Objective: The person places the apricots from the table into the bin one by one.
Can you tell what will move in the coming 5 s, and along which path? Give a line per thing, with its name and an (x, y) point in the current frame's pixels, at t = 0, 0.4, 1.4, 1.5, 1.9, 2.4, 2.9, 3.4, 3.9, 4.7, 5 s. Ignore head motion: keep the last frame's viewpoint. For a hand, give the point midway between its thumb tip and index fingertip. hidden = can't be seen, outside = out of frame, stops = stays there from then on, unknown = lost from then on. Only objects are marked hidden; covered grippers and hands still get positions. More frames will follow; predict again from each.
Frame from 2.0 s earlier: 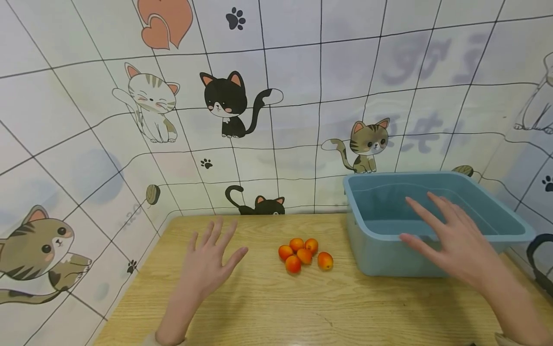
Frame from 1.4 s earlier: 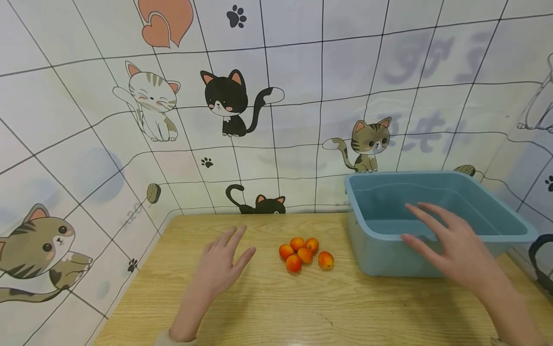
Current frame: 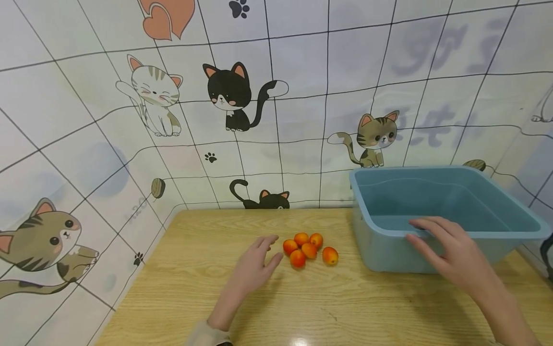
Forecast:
red-orange apricot: (297, 259) (297, 259) (298, 257) (298, 257) (298, 258) (297, 255) (296, 251) (300, 240) (309, 233) (331, 221) (344, 218)
left hand: (284, 247) (291, 251) (304, 258) (305, 258) (305, 258) (304, 256) (303, 252) (308, 243) (316, 235) (338, 223) (351, 219)
right hand: (411, 232) (417, 239) (422, 239) stops

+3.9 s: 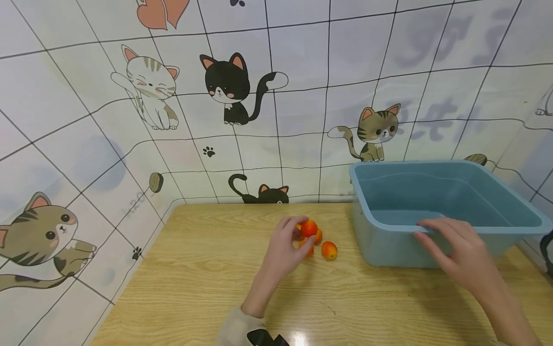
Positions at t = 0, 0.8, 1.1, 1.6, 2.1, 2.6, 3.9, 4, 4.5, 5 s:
red-orange apricot: (308, 229) (331, 217) (344, 214) (358, 211) (369, 209) (380, 207) hidden hidden hidden hidden
left hand: (315, 230) (338, 219) (350, 215) (364, 211) (375, 208) (387, 207) (390, 208) (389, 208) (383, 209) (367, 219)

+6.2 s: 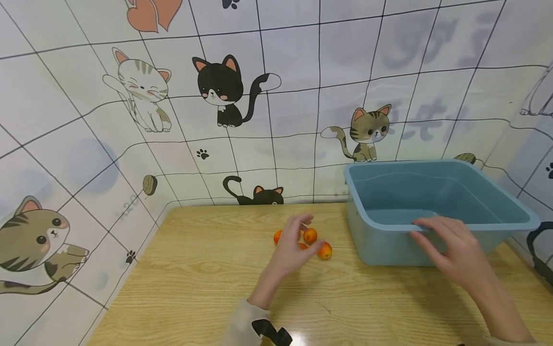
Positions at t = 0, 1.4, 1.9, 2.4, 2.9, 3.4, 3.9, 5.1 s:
orange apricot: hidden (300, 251) (300, 251) (300, 250) (300, 245) (304, 236) (312, 229) (340, 212)
left hand: (323, 230) (307, 248) (307, 251) (307, 250) (306, 245) (311, 237) (320, 230) (346, 212)

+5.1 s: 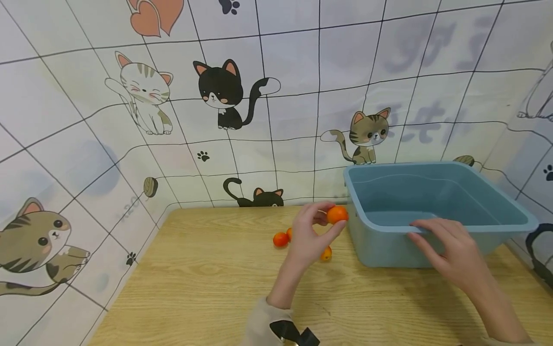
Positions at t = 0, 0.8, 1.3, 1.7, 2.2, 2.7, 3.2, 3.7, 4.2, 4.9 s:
orange apricot: (338, 215) (359, 209) (373, 208) (380, 206) hidden hidden hidden hidden hidden hidden
left hand: (345, 215) (366, 208) (379, 208) (386, 207) (386, 207) (385, 209) (376, 213) (361, 214) (349, 217) (326, 221)

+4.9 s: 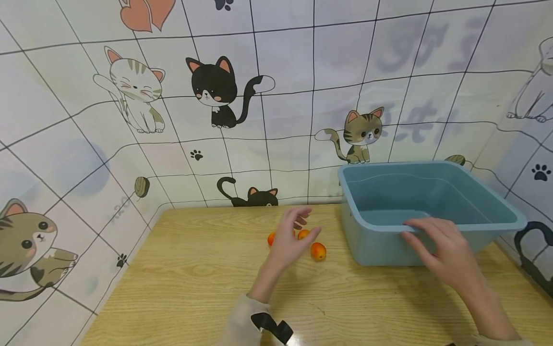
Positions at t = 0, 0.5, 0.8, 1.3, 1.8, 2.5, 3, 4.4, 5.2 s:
red-orange apricot: (272, 239) (272, 239) (272, 239) (272, 239) (272, 239) (274, 238) (273, 234) (293, 215) (317, 204)
left hand: (321, 220) (306, 225) (295, 228) (284, 228) (281, 233) (281, 237) (279, 233) (299, 217) (323, 206)

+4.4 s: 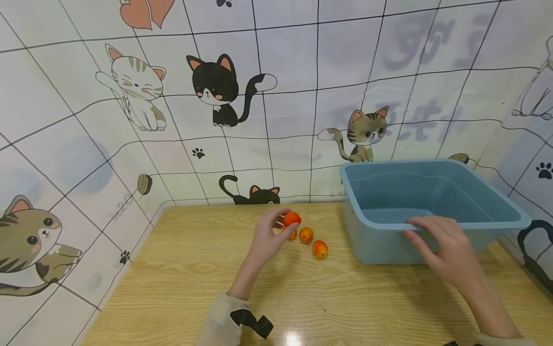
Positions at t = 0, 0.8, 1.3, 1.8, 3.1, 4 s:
red-orange apricot: (292, 220) (316, 211) (332, 203) (349, 204) hidden hidden
left hand: (300, 218) (324, 209) (340, 202) (358, 202) (381, 205) (369, 209)

